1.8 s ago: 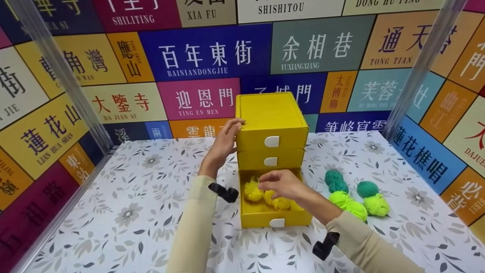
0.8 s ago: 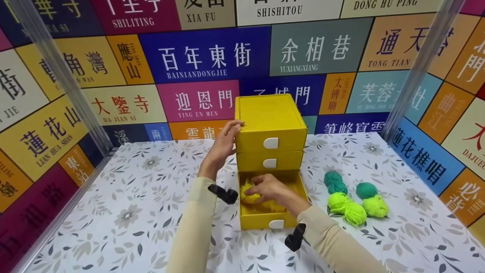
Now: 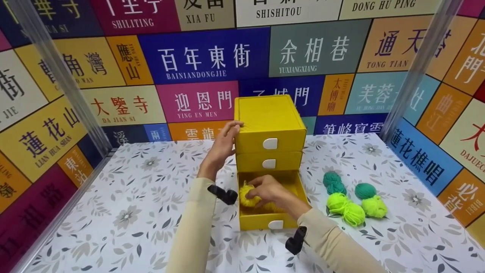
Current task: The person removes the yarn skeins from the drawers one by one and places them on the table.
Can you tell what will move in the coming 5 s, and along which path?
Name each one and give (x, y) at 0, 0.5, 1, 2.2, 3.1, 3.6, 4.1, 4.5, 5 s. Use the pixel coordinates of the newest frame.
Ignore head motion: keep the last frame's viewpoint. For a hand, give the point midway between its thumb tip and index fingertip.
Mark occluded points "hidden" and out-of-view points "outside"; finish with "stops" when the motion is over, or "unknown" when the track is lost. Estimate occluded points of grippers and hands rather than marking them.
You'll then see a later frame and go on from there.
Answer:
round yellow yarn ball: (249, 196) (252, 194) (266, 195) (320, 213) (352, 229) (355, 228) stops
right hand: (251, 188) (255, 186) (270, 186) (320, 203) (352, 218) (355, 217) (346, 200) (323, 191) (300, 189)

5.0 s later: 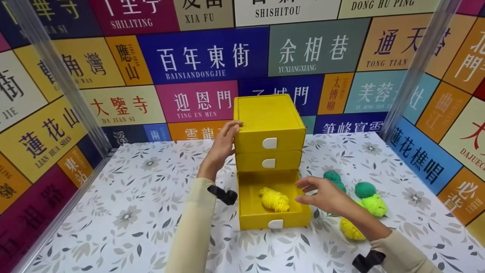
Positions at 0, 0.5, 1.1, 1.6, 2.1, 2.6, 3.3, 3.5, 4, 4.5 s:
oblong yellow yarn skein: (274, 200) (274, 200) (274, 200) (274, 199) (273, 199) (279, 196) (295, 196) (304, 194) (335, 196) (365, 202)
right hand: (300, 188) (287, 191) (279, 193) (277, 196) (277, 195) (283, 189) (298, 189) (307, 187) (335, 187) (368, 195)

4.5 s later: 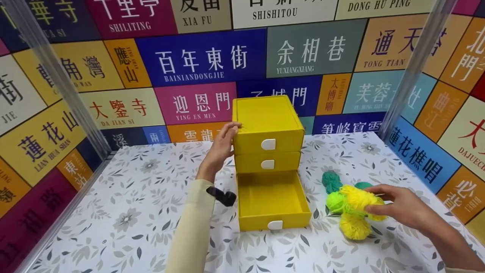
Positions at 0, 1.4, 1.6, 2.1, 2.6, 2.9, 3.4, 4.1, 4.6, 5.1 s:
oblong yellow yarn skein: (364, 202) (388, 228) stops
yellow drawer with white handle: (272, 205) (272, 205) (272, 205) (272, 205) (272, 205) (272, 205) (272, 205) (271, 203) (271, 199) (270, 195)
right hand: (367, 195) (382, 209) (374, 199) (341, 200) (310, 213) (298, 218) (284, 224) (279, 221) (279, 214) (276, 206)

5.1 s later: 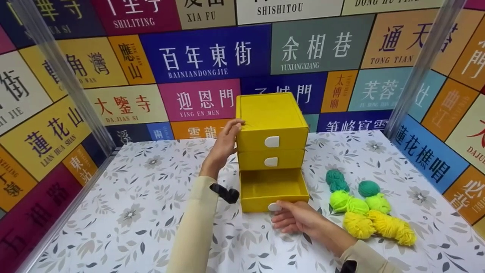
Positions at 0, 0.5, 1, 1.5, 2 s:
yellow drawer with white handle: (273, 193) (273, 188) (272, 184) (271, 180) (270, 178)
right hand: (279, 204) (279, 195) (277, 187) (277, 181) (276, 176)

